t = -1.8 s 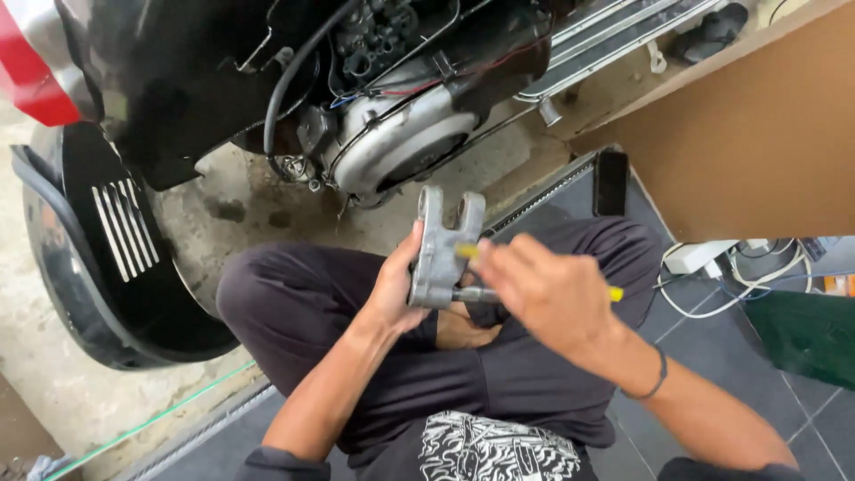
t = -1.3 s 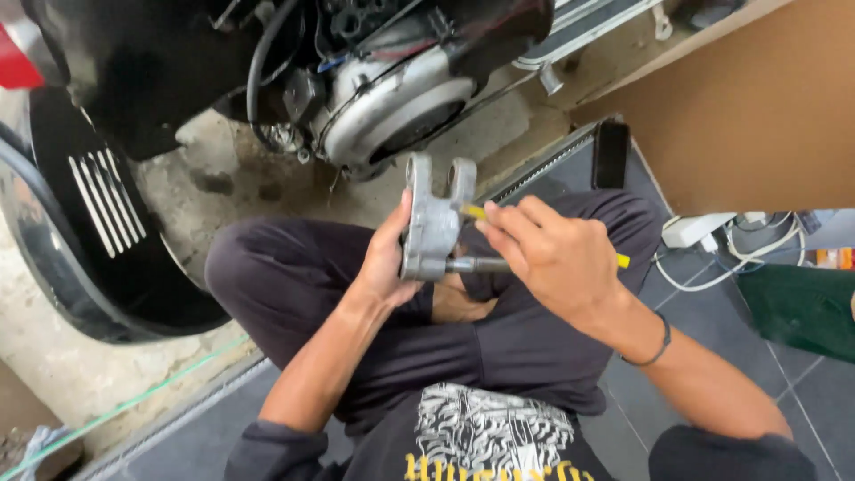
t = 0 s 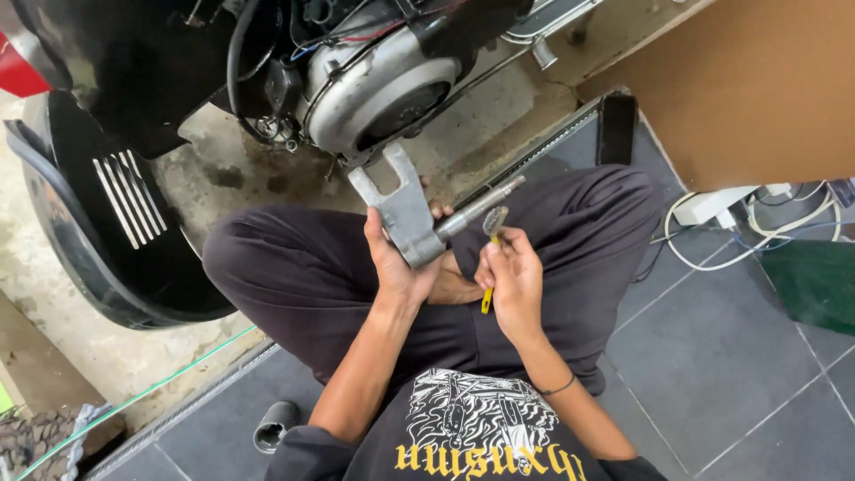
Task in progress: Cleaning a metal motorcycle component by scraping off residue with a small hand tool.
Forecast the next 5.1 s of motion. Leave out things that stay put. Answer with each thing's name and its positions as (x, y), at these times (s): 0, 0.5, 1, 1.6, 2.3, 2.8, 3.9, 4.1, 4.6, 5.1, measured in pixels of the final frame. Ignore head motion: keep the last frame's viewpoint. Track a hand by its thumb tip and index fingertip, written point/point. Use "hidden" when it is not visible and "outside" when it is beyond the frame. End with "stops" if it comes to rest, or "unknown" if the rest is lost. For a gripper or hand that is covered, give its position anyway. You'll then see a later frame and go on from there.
gray forked metal bracket with shaft: (407, 216) (444, 245) (500, 303) (494, 260) (466, 264) (460, 266) (442, 258) (445, 255) (441, 260) (438, 258)
small yellow-handled wire brush: (490, 259) (510, 220) (504, 210) (463, 162) (526, 287) (488, 266) (478, 281) (458, 236) (467, 275) (463, 284)
left hand: (361, 208)/(411, 180) (398, 246)/(428, 202) (383, 303)/(443, 254) (447, 245)/(494, 235) (441, 246)/(450, 220) (440, 234)/(458, 225) (414, 226)/(444, 219) (420, 226)/(450, 213) (413, 231)/(445, 222) (388, 244)/(445, 226)
right hand: (489, 245)/(489, 233) (512, 214)/(505, 203) (494, 200)/(478, 194) (455, 167)/(443, 157) (525, 301)/(521, 265) (490, 271)/(472, 237) (489, 305)/(465, 264) (466, 256)/(441, 215) (480, 297)/(454, 256) (469, 298)/(446, 271)

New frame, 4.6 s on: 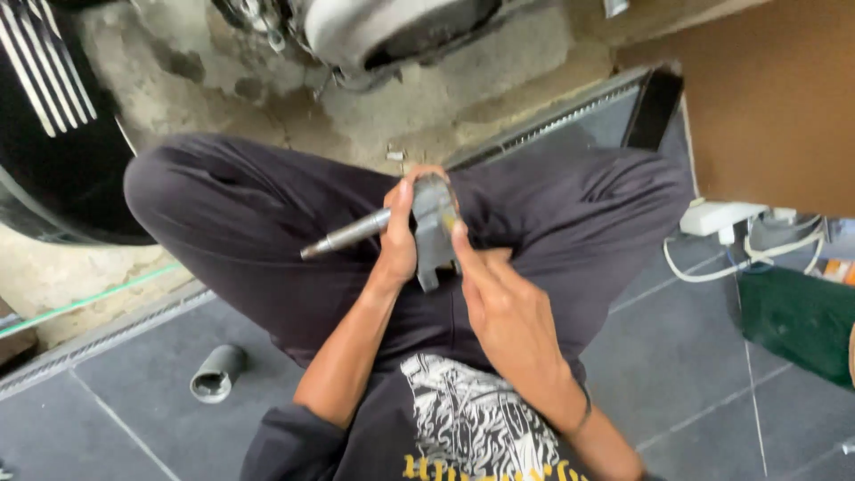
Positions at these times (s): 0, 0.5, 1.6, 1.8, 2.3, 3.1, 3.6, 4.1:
gray forked metal bracket with shaft: (433, 227) (429, 223) (420, 208) (428, 200) (408, 163) (407, 164) (403, 180) (399, 128)
small yellow-handled wire brush: (464, 254) (456, 262) (460, 246) (455, 207) (436, 165) (442, 156) (430, 173) (425, 118)
left hand: (407, 186)/(446, 182) (374, 195)/(443, 186) (381, 163)/(428, 158) (404, 152)/(449, 158) (359, 110)/(429, 113) (372, 118)/(419, 112) (372, 124)/(419, 118) (368, 77)/(413, 73)
right hand: (471, 280)/(456, 229) (458, 279)/(439, 243) (466, 273)/(451, 223) (459, 233)/(444, 184) (442, 197)/(422, 141) (451, 189)/(428, 129) (439, 189)/(420, 124) (437, 158)/(410, 86)

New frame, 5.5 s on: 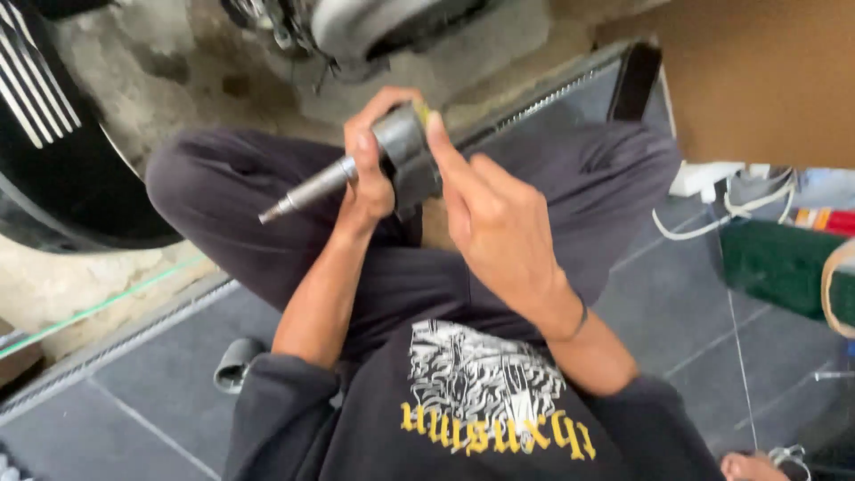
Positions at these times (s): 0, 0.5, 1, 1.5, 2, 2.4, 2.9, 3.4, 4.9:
gray forked metal bracket with shaft: (406, 155) (411, 195) (419, 220) (412, 213) (417, 216) (406, 192) (405, 219) (389, 182) (422, 219)
small yellow-handled wire brush: (441, 150) (444, 196) (459, 244) (450, 220) (450, 226) (453, 217) (455, 244) (422, 193) (451, 257)
left hand: (367, 142)/(425, 108) (393, 198)/(439, 163) (391, 227)/(441, 189) (411, 237)/(437, 186) (414, 243)/(442, 196) (384, 209)/(426, 169) (352, 209)/(427, 186) (353, 165)/(416, 152) (439, 287)/(438, 201)
right hand: (451, 182)/(429, 122) (452, 227)/(432, 166) (464, 268)/(449, 216) (462, 251)/(440, 195) (464, 255)/(443, 202) (461, 239)/(443, 193) (458, 251)/(435, 220) (433, 207)/(402, 170) (478, 263)/(437, 222)

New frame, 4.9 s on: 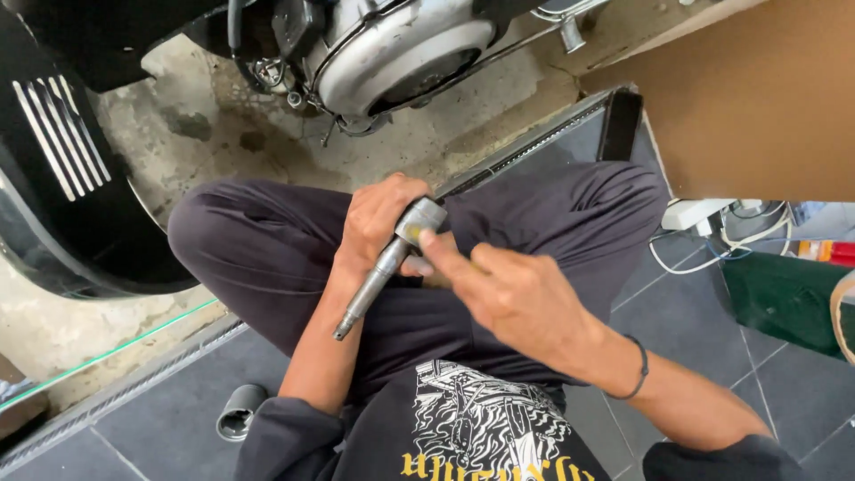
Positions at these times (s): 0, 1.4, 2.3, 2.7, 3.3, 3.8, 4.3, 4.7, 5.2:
gray forked metal bracket with shaft: (418, 223) (393, 197) (373, 193) (375, 213) (373, 174) (377, 188) (370, 183) (369, 187) (364, 180)
small yellow-handled wire brush: (448, 258) (434, 222) (441, 249) (453, 278) (427, 209) (450, 248) (470, 258) (447, 252) (444, 246)
left hand: (437, 288)/(433, 206) (315, 160)/(404, 153) (292, 156)/(366, 146) (293, 171)/(368, 161) (309, 134)/(376, 123) (304, 150)/(370, 140) (293, 135)/(365, 146) (294, 143)/(365, 147) (290, 131)/(359, 137)
right hand: (475, 262)/(432, 224) (441, 235)/(413, 203) (456, 272)/(428, 232) (465, 303)/(440, 261) (438, 224)/(408, 191) (462, 274)/(436, 231) (475, 264)/(452, 237) (448, 252)/(429, 227) (445, 253)/(432, 228)

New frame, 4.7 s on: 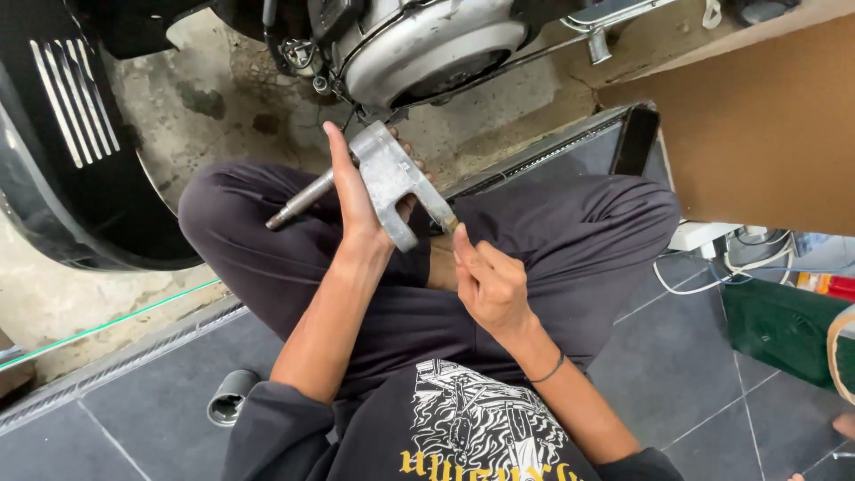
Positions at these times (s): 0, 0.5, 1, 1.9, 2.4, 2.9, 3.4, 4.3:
gray forked metal bracket with shaft: (390, 174) (386, 166) (416, 207) (448, 238) (441, 230) (460, 239) (457, 235) (450, 236)
small yellow-handled wire brush: (464, 246) (461, 239) (488, 232) (470, 215) (477, 210) (497, 273) (492, 248) (517, 234)
left hand: (322, 121)/(390, 133) (319, 109)/(385, 123) (354, 160)/(403, 147) (417, 273)/(404, 223) (473, 243)/(472, 204) (466, 248)/(479, 219) (463, 240)/(468, 214) (467, 233)/(453, 199)
right hand: (463, 246)/(449, 219) (460, 246)/(451, 220) (480, 233)/(475, 194) (433, 228)/(468, 226) (492, 206)/(462, 213) (497, 272)/(490, 252) (491, 242)/(480, 232) (495, 220)/(499, 226)

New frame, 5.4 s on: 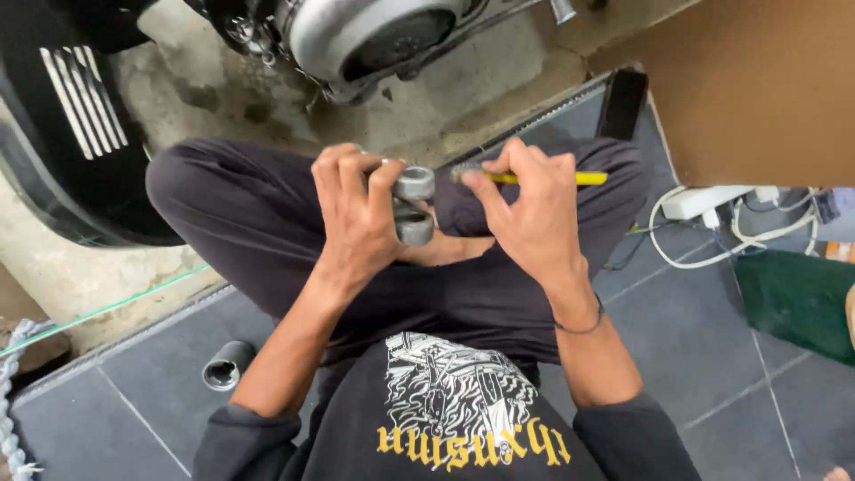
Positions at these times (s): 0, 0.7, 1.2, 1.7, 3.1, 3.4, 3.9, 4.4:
gray forked metal bracket with shaft: (409, 200) (415, 244) (415, 248) (412, 263) (392, 245) (416, 280) (383, 244) (417, 290)
small yellow-handled wire brush: (526, 178) (504, 232) (505, 234) (514, 248) (497, 276) (491, 272) (495, 275) (488, 272)
left hand: (456, 270)/(406, 202) (437, 255)/(403, 203) (431, 237)/(405, 208) (434, 244)/(408, 219) (406, 240)/(422, 232) (429, 259)/(421, 238) (413, 233)/(424, 230) (428, 284)/(433, 253)
right hand: (465, 227)/(495, 234) (434, 235)/(468, 245) (436, 241)/(471, 243) (462, 250)/(474, 239) (454, 294)/(437, 232) (469, 289)/(431, 250) (453, 272)/(438, 231) (470, 290)/(437, 260)

